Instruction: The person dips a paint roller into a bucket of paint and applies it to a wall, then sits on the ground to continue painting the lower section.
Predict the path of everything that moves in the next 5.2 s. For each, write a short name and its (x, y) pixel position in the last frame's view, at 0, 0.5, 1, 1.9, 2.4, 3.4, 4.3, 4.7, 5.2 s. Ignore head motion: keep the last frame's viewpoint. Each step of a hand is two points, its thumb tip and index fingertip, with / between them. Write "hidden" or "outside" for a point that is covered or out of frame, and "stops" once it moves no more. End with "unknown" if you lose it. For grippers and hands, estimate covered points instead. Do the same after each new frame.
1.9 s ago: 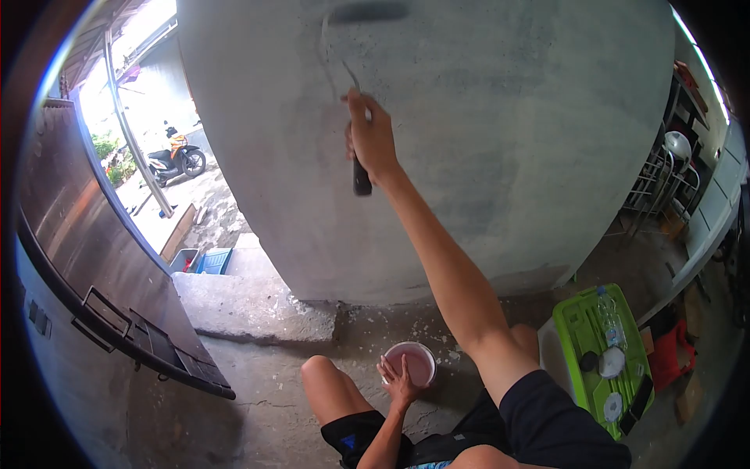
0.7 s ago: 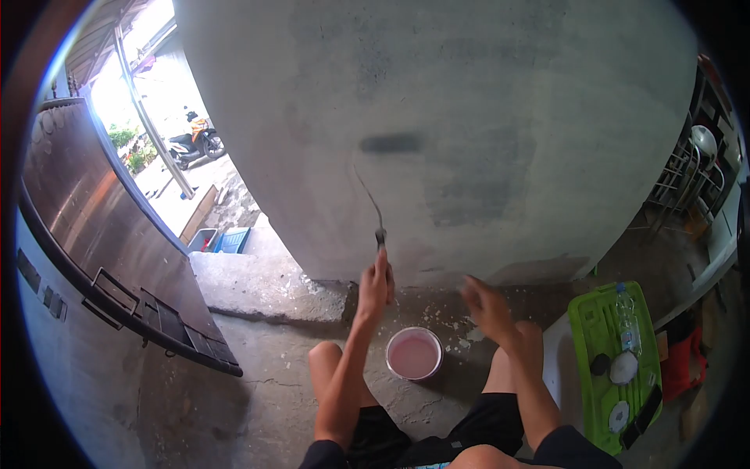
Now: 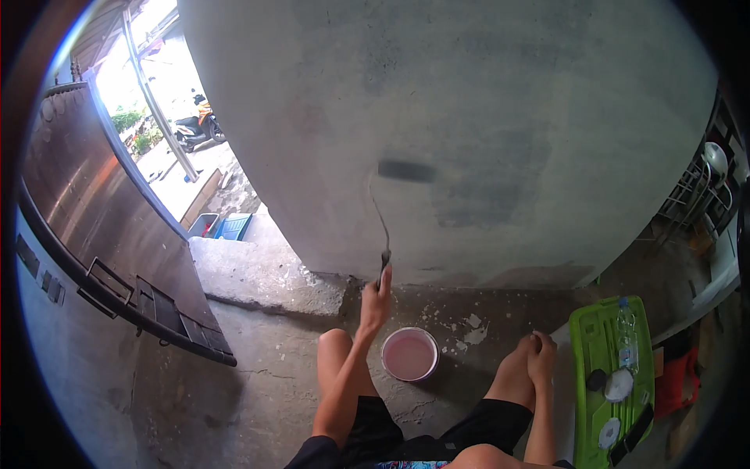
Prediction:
paint roller with black handle: (382, 220) (395, 238) (406, 193) (412, 251) (413, 235) (330, 170) (341, 151) (366, 230) (342, 200)
left hand: (388, 269)/(384, 295) (400, 278)/(399, 302) (413, 236)/(412, 263) (421, 291)/(423, 314) (422, 280)/(417, 308) (345, 215)/(351, 249) (356, 202)/(361, 236) (375, 268)/(382, 296) (350, 234)/(357, 265)

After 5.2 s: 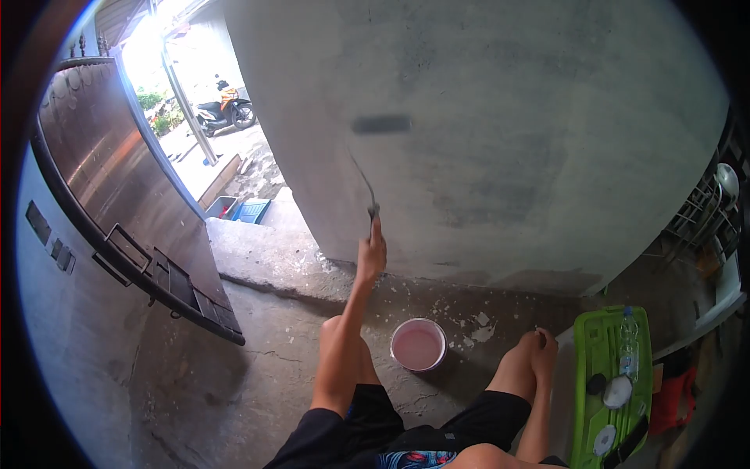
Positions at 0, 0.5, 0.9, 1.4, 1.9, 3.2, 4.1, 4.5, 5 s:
paint roller with black handle: (369, 188) (362, 172) (410, 309) (449, 356) (435, 360) (426, 347) (426, 345) (425, 346) (429, 352)
left hand: (375, 220)/(378, 251) (367, 215)/(364, 248) (424, 343)/(418, 362) (425, 411)/(417, 410) (368, 304)/(366, 302) (403, 329)/(409, 319) stops
right hand: (538, 335)/(539, 331) (539, 337)/(539, 332) (514, 344)/(515, 340) (443, 369)/(443, 380) (434, 378)/(443, 387) (430, 361)/(430, 364) (430, 362)/(430, 364) (429, 363)/(429, 366) (435, 373)/(435, 373)

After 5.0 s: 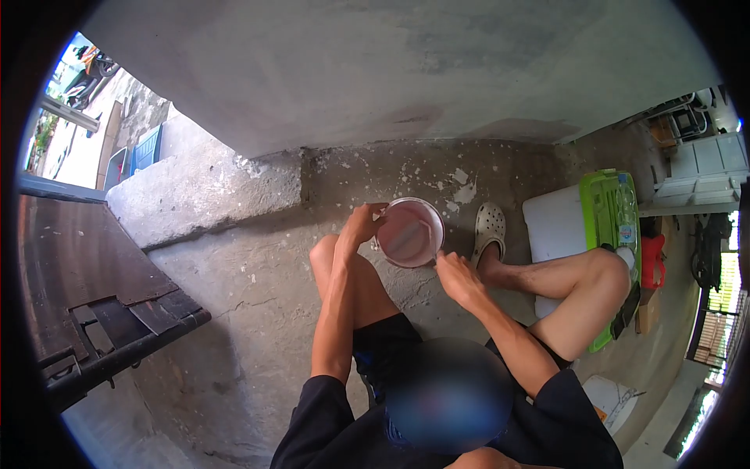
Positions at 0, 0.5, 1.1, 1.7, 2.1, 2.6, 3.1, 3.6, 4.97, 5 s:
paint roller with black handle: (430, 244) (449, 240) (441, 247) (441, 252) (444, 245) (454, 243) (458, 240) (475, 221) outside outside
left hand: (386, 220)/(388, 204) (376, 199)/(373, 197) (378, 206)/(375, 201) (381, 215)/(381, 206) (380, 213)/(379, 203) (377, 212)/(377, 202) (377, 212)/(377, 202) (368, 207)/(366, 200) (364, 214)/(360, 204) (364, 213)/(360, 203)
right hand: (446, 269)/(445, 267) (460, 289)/(470, 280) (464, 291)/(471, 276) (457, 297)/(464, 284) (459, 294)/(468, 282) (461, 294)/(469, 283) (463, 295)/(470, 287) (450, 275)/(447, 278) (260, 32)/(256, 69) (261, 36)/(257, 71)

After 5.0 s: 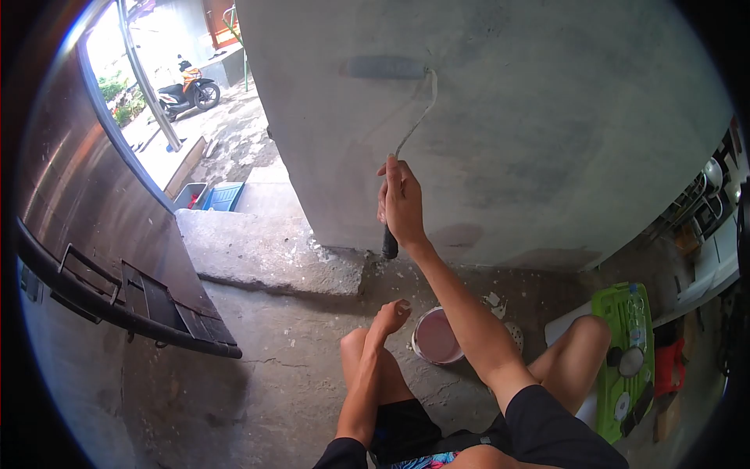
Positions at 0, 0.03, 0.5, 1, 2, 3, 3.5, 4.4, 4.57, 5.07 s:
paint roller with black handle: (409, 134) (408, 136) (403, 168) (403, 240) (391, 242) (385, 209) (388, 175) (394, 238) (409, 258) (434, 259)
left hand: (410, 311)/(408, 304) (410, 311)/(409, 303) (412, 311)/(411, 304) (410, 321)/(406, 313) (406, 335)/(403, 326) (409, 325)/(406, 314) (409, 324)/(406, 314) (406, 317)/(403, 308) (408, 318)/(404, 309) (415, 325)/(413, 317)
right hand: (393, 160)/(381, 180) (393, 162)/(381, 181) (388, 191)/(378, 206) (398, 251)/(390, 266) (381, 246)/(376, 263) (371, 215)/(365, 236) (369, 186)/(362, 207) (382, 251)/(378, 266) (399, 264)/(394, 280) (427, 261)/(420, 278)

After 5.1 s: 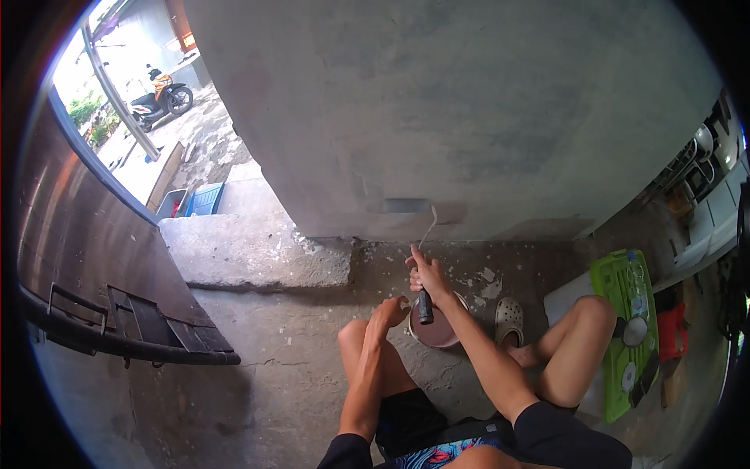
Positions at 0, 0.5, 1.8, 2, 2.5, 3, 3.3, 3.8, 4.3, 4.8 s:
paint roller with black handle: (422, 242) (427, 194) (392, 236) (391, 228) (444, 207) (442, 240) (437, 245) (459, 211) (455, 248) (467, 231)
right hand: (414, 245)/(409, 263) (414, 208)/(407, 229) (381, 240)/(378, 258) (380, 230)/(376, 251) (436, 222)/(424, 241) (435, 248)/(429, 268) (432, 245)/(426, 266) (451, 227)/(443, 249) (449, 250)/(442, 268) (466, 236)/(454, 257)

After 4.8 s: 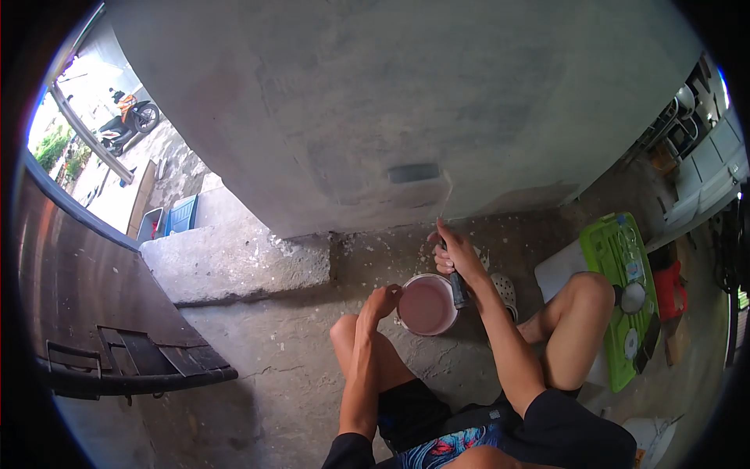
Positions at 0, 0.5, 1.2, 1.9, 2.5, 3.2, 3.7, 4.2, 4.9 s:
paint roller with black handle: (442, 215) (456, 224) (449, 226) (455, 220) (468, 224) (486, 214) (521, 195) (478, 222) (490, 211)
left hand: (401, 291)/(401, 289) (402, 291)/(402, 288) (401, 291)/(401, 287) (403, 290)/(402, 287) (401, 290)/(401, 289) (415, 284)/(402, 276) (426, 278)/(416, 267) stops
right hand: (441, 221)/(431, 244) (454, 231)/(445, 249) (445, 226)/(436, 245) (456, 220)/(445, 239) (468, 221)/(457, 235) (485, 206)/(475, 219) (522, 205)/(504, 216) (473, 215)/(468, 227) (486, 210)/(477, 223)

